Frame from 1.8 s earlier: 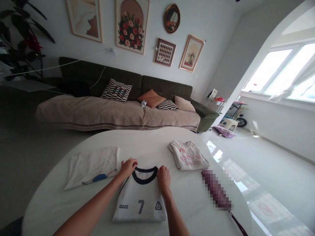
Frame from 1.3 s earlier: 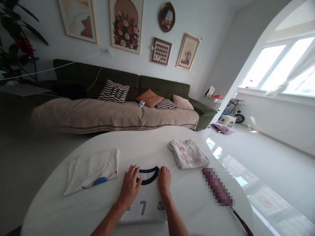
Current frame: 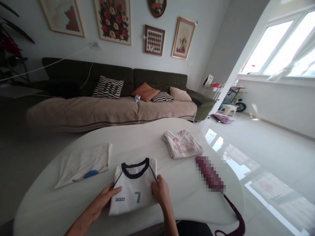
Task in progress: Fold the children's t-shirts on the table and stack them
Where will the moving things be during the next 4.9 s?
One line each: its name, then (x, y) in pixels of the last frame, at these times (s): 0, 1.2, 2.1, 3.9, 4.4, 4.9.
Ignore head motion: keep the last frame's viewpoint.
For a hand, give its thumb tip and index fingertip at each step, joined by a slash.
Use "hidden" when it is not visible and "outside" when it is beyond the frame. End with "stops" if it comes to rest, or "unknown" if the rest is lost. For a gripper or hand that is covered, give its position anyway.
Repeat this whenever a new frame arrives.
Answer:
white number 7 jersey with navy collar: (135, 187) (187, 135) (182, 141) (179, 147) stops
white t-shirt with blue cartoon print: (85, 165) (85, 165) (85, 165) (120, 196) (112, 203) (101, 210)
left hand: (122, 186)/(122, 181) (178, 137)/(176, 128) (160, 155)/(157, 146) (110, 196)/(120, 183) (105, 202)/(113, 198) (22, 199)/(37, 186)
right hand: (156, 184)/(154, 182) (199, 138)/(198, 133) (176, 147)/(181, 142) (137, 206)/(134, 195) (122, 198)/(119, 196) outside

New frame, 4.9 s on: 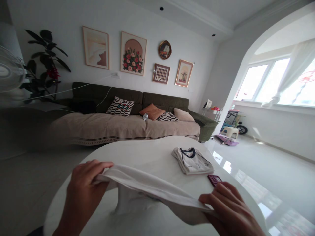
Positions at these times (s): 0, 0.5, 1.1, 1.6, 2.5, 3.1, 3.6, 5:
white t-shirt with blue cartoon print: (150, 195) (155, 198) (150, 175) (148, 189) (144, 188) stops
left hand: (108, 175)/(111, 169) (119, 142)/(120, 141) (118, 187)/(119, 187) (136, 193)/(136, 180) (137, 197)/(135, 183) (136, 198)/(135, 185) (134, 173)/(133, 168) (138, 165)/(132, 159)
right hand: (204, 215)/(204, 209) (204, 146)/(205, 138) (188, 196)/(182, 194) (162, 198)/(163, 188) (159, 204)/(162, 190) (159, 203)/(162, 191) (166, 183)/(162, 180) unknown

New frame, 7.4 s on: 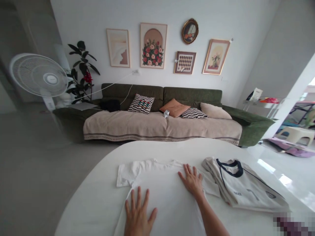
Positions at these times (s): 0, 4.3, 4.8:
white t-shirt with blue cartoon print: (162, 200) (184, 214) (183, 214)
left hand: (154, 211)/(148, 192) (151, 165)/(148, 165) (156, 170)/(157, 164)

